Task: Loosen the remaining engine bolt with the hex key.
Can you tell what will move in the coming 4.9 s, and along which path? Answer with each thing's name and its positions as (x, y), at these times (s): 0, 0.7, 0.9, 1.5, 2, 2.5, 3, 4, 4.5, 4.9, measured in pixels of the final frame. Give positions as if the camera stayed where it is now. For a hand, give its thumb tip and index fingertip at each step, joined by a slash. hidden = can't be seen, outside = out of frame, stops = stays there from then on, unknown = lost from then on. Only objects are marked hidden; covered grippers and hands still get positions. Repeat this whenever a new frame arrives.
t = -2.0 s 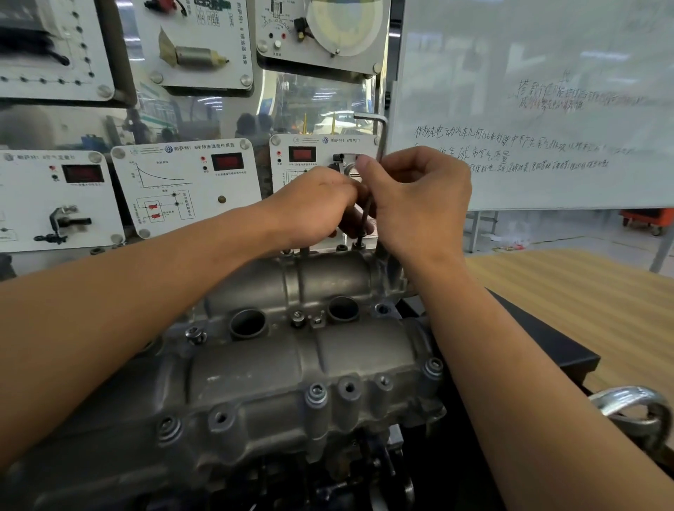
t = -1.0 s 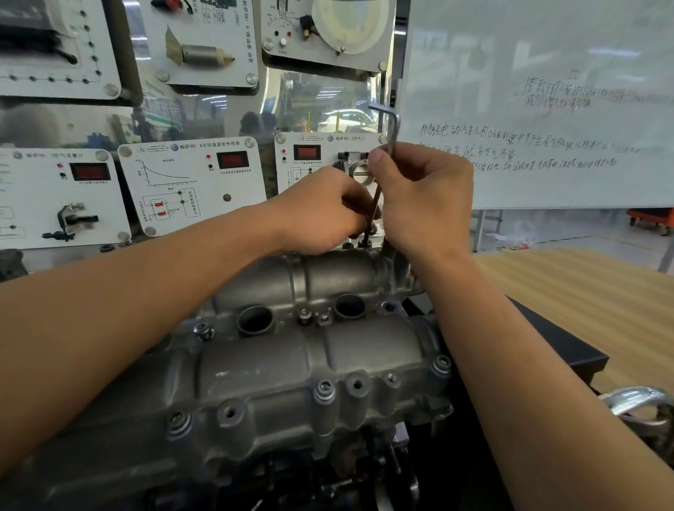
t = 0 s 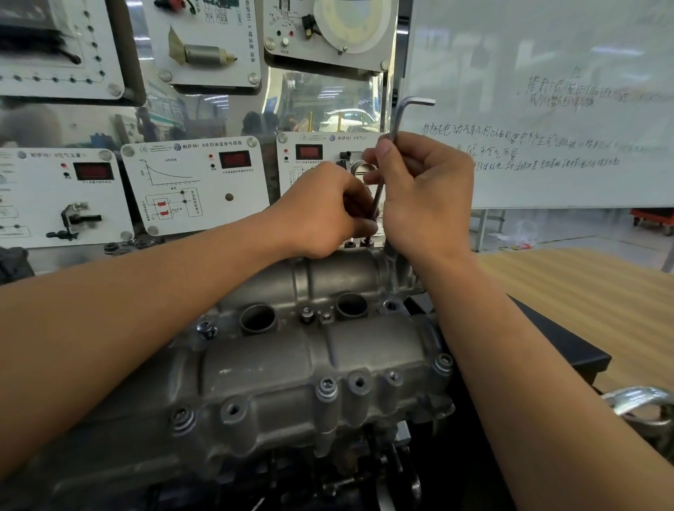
silver L-shaped hex key: (386, 163) (387, 165) (388, 164) (418, 152) (426, 152) (440, 241) (458, 250) (453, 241) (472, 252) (460, 245)
left hand: (374, 229)/(373, 225) (376, 229)/(372, 223) (374, 232)/(370, 224) (372, 230)/(377, 226) (376, 231)/(385, 219) (418, 211)/(428, 205) (431, 304)/(450, 257) (467, 319)/(474, 308) (469, 319)/(473, 305) (471, 320)/(467, 309)
right hand: (383, 146)/(369, 153) (369, 146)/(381, 158) (379, 147)/(379, 163) (427, 131)/(401, 138) (430, 134)/(403, 143) (439, 215)/(411, 231) (458, 217)/(433, 236) (456, 232)/(434, 262) (478, 167)/(477, 167) (476, 172)/(445, 160)

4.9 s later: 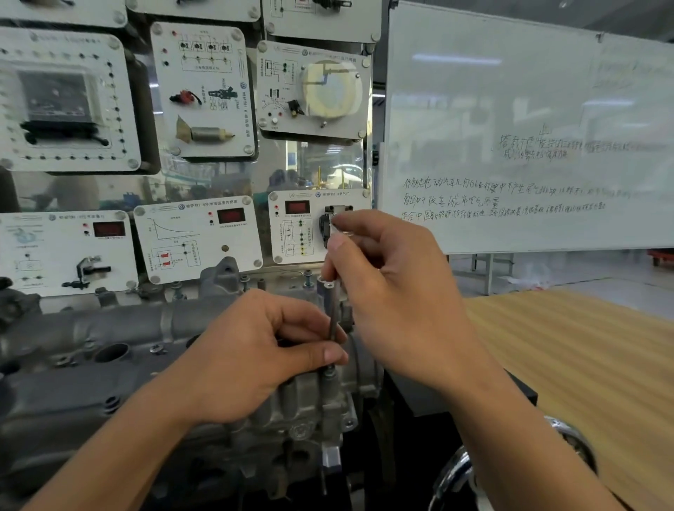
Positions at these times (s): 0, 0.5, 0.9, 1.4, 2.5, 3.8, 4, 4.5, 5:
left hand: (343, 351)/(352, 343) (342, 355)/(352, 341) (337, 338)/(356, 334) (337, 333)/(349, 344) (342, 335)/(346, 346) (337, 331)/(345, 343) stops
right hand: (334, 236)/(322, 226) (336, 225)/(327, 256) (332, 232)/(313, 239) (330, 230)/(308, 250) (341, 213)/(305, 248) (333, 223)/(316, 243) (305, 217)/(320, 260) (323, 214)/(308, 258) (334, 201)/(316, 239)

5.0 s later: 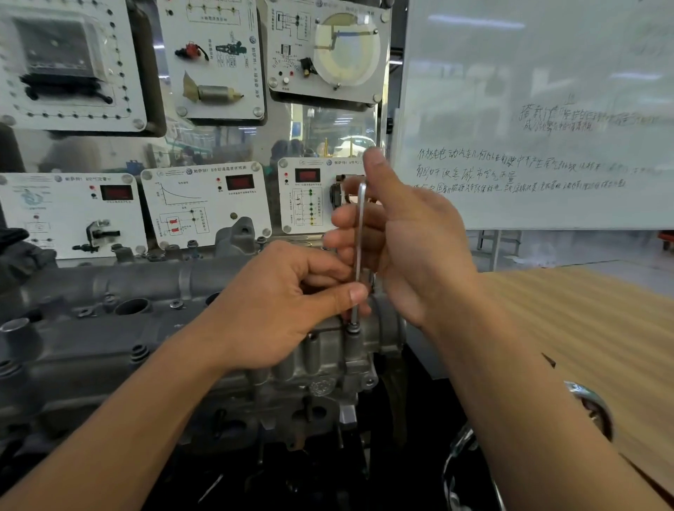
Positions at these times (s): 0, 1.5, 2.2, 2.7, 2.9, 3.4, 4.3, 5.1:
left hand: (363, 291)/(372, 299) (355, 296)/(368, 281) (365, 297)/(368, 291) (368, 297)/(363, 292) (372, 297)/(366, 299) (358, 278)/(378, 287) (364, 281)/(374, 292) (367, 284)/(367, 295)
right hand: (367, 150)/(344, 193) (329, 175)/(335, 206) (361, 147)/(345, 185) (349, 177)/(346, 185) (349, 180)/(321, 183) (345, 174)/(320, 189) (371, 180)/(368, 217) (329, 169)/(316, 190)

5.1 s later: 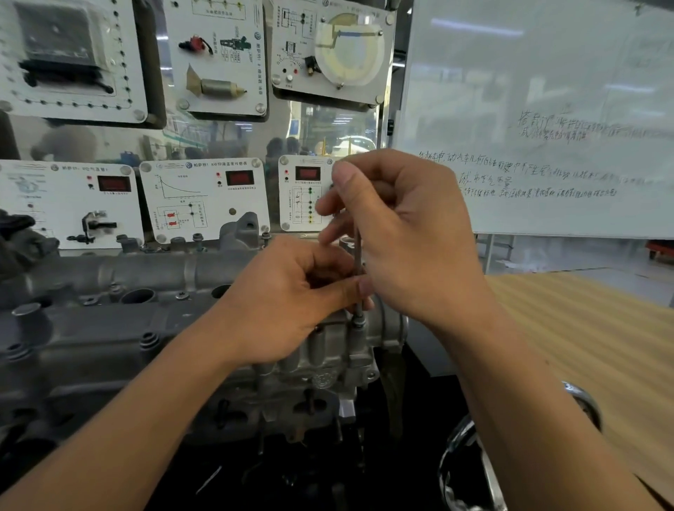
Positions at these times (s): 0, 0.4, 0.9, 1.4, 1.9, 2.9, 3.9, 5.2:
silver L-shaped hex key: (358, 244) (369, 250) (362, 244) (362, 246) (364, 242) (370, 239) (372, 243) (365, 239)
left hand: (375, 281)/(372, 292) (375, 285)/(373, 304) (380, 278)/(384, 288) (381, 276)/(380, 291) (382, 285)/(380, 304) (367, 286)/(376, 291) (373, 289)/(382, 293) (383, 292)/(368, 306)
right hand: (343, 168)/(328, 188) (365, 172)/(338, 203) (359, 138)/(358, 178) (363, 151)/(365, 210) (370, 155)/(357, 184) (359, 185)/(354, 176) (340, 148)/(379, 203) (356, 162)/(321, 179)

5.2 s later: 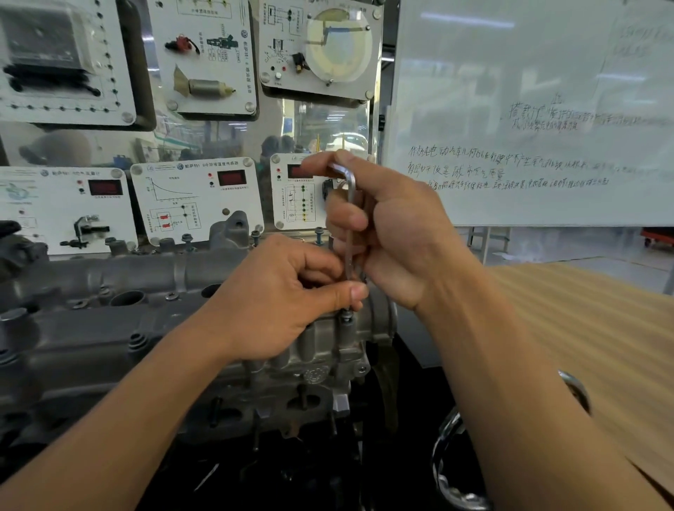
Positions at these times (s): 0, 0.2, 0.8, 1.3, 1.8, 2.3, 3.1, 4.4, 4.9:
left hand: (368, 285)/(355, 300) (364, 285)/(364, 296) (373, 287)/(341, 310) (366, 290)/(364, 296) (360, 282)/(372, 290) (363, 279)/(365, 290) (371, 282)/(363, 293) stops
right hand: (338, 157)/(303, 175) (330, 149)/(322, 190) (347, 139)/(347, 204) (343, 167)/(347, 194) (377, 154)/(346, 151) (355, 139)/(337, 165) (302, 160)/(336, 216) (377, 154)/(340, 173) (339, 138)/(334, 165)

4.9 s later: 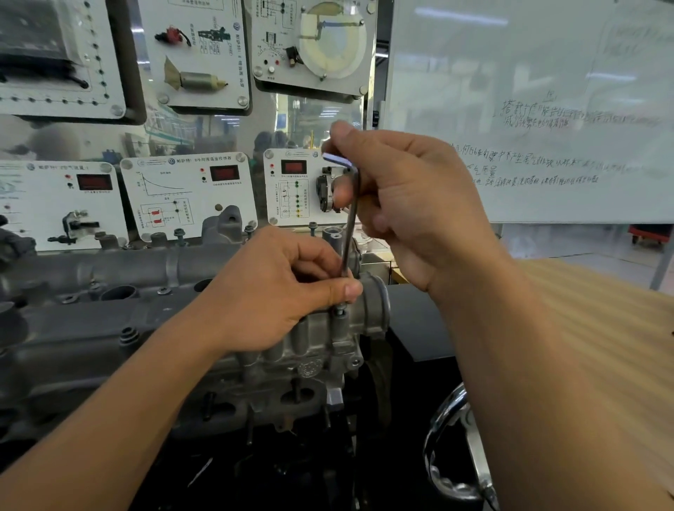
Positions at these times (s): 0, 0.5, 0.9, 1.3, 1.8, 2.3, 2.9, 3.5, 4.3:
silver L-shaped hex key: (350, 227) (341, 228) (341, 232) (334, 229) (354, 229) (354, 225) (345, 230) (336, 230) (343, 224)
left hand: (361, 286)/(351, 288) (344, 269)/(364, 261) (346, 269)/(361, 272) (348, 271)/(360, 276) (354, 280)/(366, 274) (354, 279)/(361, 274) (359, 283)/(361, 288) (358, 278)/(355, 287) (346, 272)/(359, 275)
right hand: (332, 131)/(327, 158) (322, 157)/(307, 169) (295, 135)/(323, 204) (346, 155)/(312, 152) (362, 131)/(332, 140) (338, 144)/(330, 176) (329, 132)/(329, 200) (315, 170)/(345, 205) (346, 128)/(318, 170)

